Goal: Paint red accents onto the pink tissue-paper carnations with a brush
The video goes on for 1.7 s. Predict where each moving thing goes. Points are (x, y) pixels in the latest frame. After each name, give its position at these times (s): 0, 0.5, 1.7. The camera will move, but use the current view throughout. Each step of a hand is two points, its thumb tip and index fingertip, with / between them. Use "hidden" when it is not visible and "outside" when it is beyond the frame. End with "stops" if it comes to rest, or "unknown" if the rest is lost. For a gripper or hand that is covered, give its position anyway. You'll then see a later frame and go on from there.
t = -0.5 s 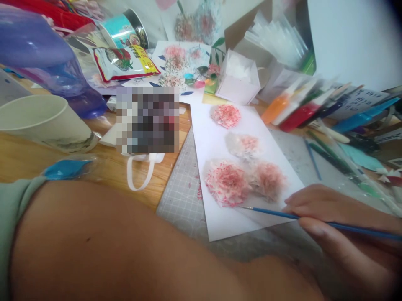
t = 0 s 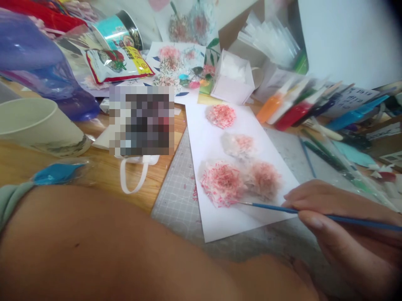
thin blue paintbrush: (322, 216) (328, 214) (353, 205)
left hand: (303, 296)/(295, 282) (303, 295)/(294, 278) outside/(301, 285)
right hand: (297, 218)/(290, 213) (296, 208)/(291, 216) (314, 196)/(315, 202)

